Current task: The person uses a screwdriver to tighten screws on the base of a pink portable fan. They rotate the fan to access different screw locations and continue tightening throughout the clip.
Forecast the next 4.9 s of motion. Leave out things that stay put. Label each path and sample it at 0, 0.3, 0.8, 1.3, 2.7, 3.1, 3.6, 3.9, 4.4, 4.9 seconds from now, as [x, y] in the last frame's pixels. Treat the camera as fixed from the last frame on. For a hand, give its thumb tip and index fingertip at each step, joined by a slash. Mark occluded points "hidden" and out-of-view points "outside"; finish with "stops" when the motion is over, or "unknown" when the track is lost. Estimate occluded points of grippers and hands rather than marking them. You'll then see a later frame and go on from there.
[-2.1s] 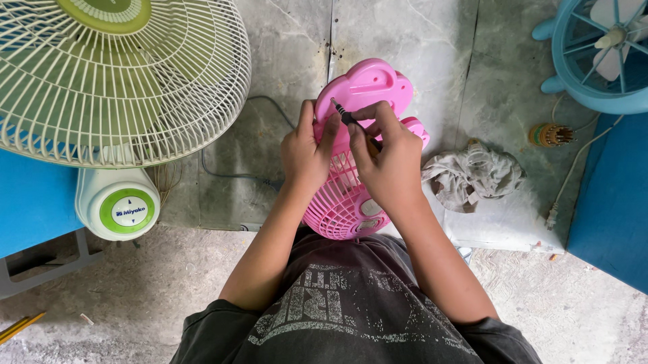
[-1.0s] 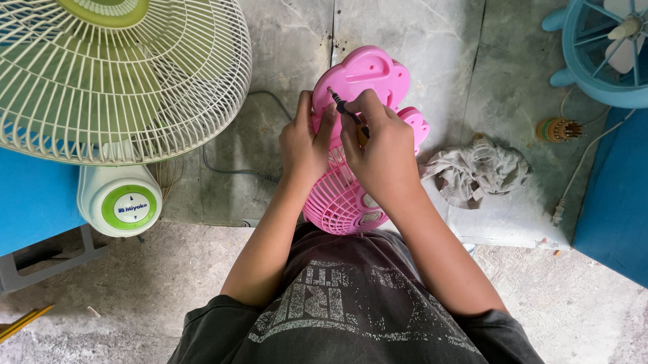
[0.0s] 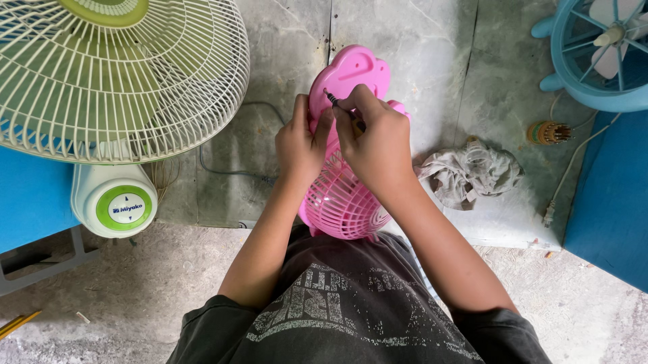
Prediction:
orange-handled screwdriver: [350, 115] [352, 114] [342, 123] [348, 130] [390, 139] [390, 144] [391, 144] [384, 141] [378, 141] [378, 139]
left hand: [331, 110]/[315, 111] [328, 111]/[313, 115] [321, 113]/[311, 113] [328, 117]/[313, 100] [318, 90]/[312, 82] [348, 108]/[341, 68] [362, 105]/[371, 78] [362, 113]/[362, 77] [354, 114]/[352, 96] [346, 108]/[350, 101]
right hand: [340, 113]/[349, 110] [345, 110]/[353, 110] [332, 128]/[329, 118] [348, 138]/[336, 107] [386, 141]/[384, 124] [389, 145]/[385, 130] [388, 144]/[385, 128] [379, 144]/[378, 126] [375, 143]/[375, 126] [374, 141]/[375, 128]

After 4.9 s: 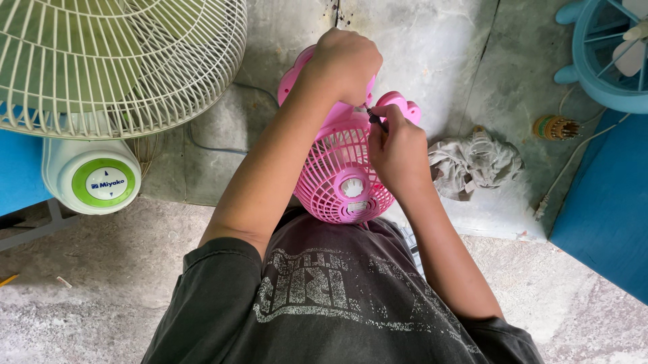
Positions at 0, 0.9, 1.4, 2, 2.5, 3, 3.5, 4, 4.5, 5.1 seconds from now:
left hand: [348, 90]/[352, 82] [354, 91]/[353, 82] [351, 90]/[355, 83] [353, 92]/[355, 83] [351, 92]/[356, 83] [349, 98]/[355, 83] [345, 100]/[360, 91] stops
right hand: [376, 127]/[378, 114] [380, 128]/[381, 114] [377, 129]/[381, 120] [378, 120]/[377, 117] [374, 130]/[378, 115] [380, 136]/[391, 126] [380, 151]/[384, 128] [382, 131]/[380, 125] [374, 139]/[385, 128] [368, 137]/[374, 129]

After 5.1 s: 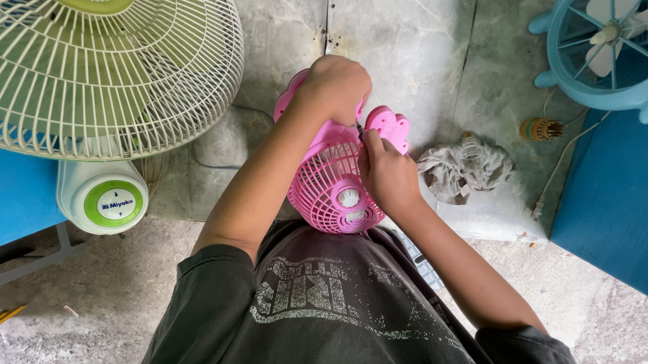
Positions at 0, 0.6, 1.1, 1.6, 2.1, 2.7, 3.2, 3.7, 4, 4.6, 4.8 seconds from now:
right hand: [363, 150]/[368, 142] [366, 142]/[370, 132] [367, 144]/[367, 134] [369, 140]/[374, 131] [378, 137]/[387, 122] [364, 162]/[359, 153] [377, 158]/[380, 138] [378, 157]/[381, 146] [379, 166]/[378, 154] [389, 160]/[391, 145] [372, 161]/[377, 151]

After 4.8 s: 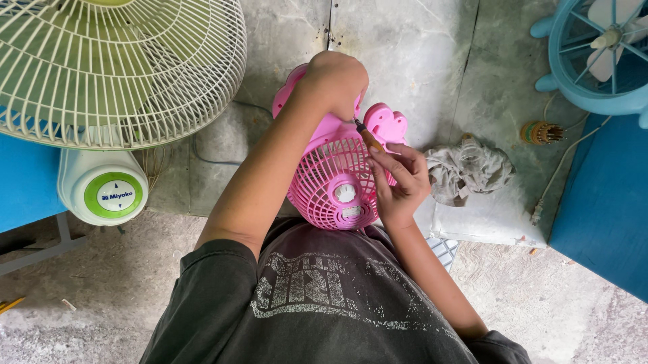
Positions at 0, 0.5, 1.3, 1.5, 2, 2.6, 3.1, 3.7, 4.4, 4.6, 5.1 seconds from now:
orange-handled screwdriver: [371, 142] [371, 140] [371, 141] [370, 140] [370, 141] [369, 140] [370, 140] [368, 143] [375, 141] [378, 136] [378, 123]
left hand: [339, 110]/[349, 105] [340, 111]/[349, 105] [340, 111]/[349, 104] [340, 111]/[349, 105] [339, 110]/[349, 105] [340, 111]/[349, 105] [340, 111]/[349, 105] [340, 111]/[349, 105] [339, 110]/[349, 105] [342, 114]/[353, 104] [357, 75]/[363, 75]
right hand: [371, 159]/[376, 149] [377, 163]/[378, 149] [377, 163]/[382, 148] [374, 157]/[379, 151] [376, 161]/[380, 154] [376, 162]/[379, 150] [375, 159]/[381, 150] [371, 161]/[380, 152] [382, 161]/[388, 149] [382, 152]/[396, 135] [385, 135]/[395, 118]

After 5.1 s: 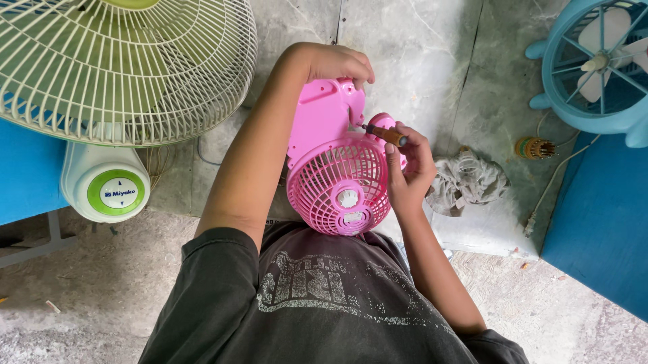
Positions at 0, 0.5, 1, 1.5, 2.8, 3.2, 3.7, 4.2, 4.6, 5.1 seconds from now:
orange-handled screwdriver: [383, 132] [370, 148] [372, 148] [366, 147] [372, 144] [371, 144] [372, 145] [380, 144] [403, 165] [382, 142]
left hand: [364, 85]/[369, 86] [359, 86]/[350, 89] [353, 119]/[358, 87] [349, 134]/[361, 112] [349, 128]/[356, 121] [350, 129]/[356, 122] [349, 127]/[355, 120] [348, 126]/[357, 120] [353, 132]/[363, 116] [356, 134]/[364, 116]
right hand: [389, 144]/[400, 128] [375, 171]/[374, 155] [379, 167]/[391, 154] [367, 170]/[372, 156] [377, 167]/[380, 159] [380, 169]/[380, 155] [376, 165]/[380, 154] [391, 158]/[392, 146] [413, 123]/[412, 117] [362, 131]/[368, 125]

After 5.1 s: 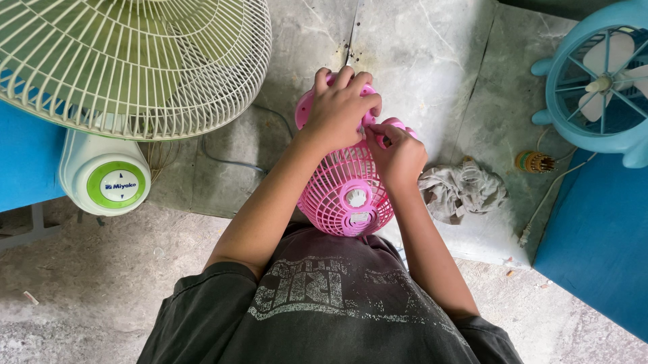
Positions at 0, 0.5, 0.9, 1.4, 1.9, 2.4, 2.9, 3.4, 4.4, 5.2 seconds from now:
pink portable fan: [348, 163] [349, 164] [350, 164] [351, 167] [349, 169] [359, 158] [361, 152] [361, 152] [357, 157] [356, 160]
orange-handled screwdriver: [387, 143] [381, 137] [383, 132] [382, 134] [391, 141] [446, 196] [490, 209] [493, 204] [428, 165] [395, 147]
left hand: [361, 134]/[371, 117] [360, 133]/[372, 115] [362, 133]/[373, 114] [363, 132]/[375, 112] [363, 127]/[378, 102] [400, 171]/[407, 145] [465, 181]/[492, 164] [467, 178]/[480, 161] [391, 149]/[396, 133] [334, 95]/[330, 89]
right hand: [368, 131]/[374, 125] [368, 135]/[374, 126] [369, 135]/[377, 124] [368, 135]/[378, 126] [380, 134]/[386, 130] [437, 182]/[438, 183] [484, 196]/[486, 195] [489, 187]/[492, 186] [462, 144]/[448, 147] [414, 144]/[413, 143]

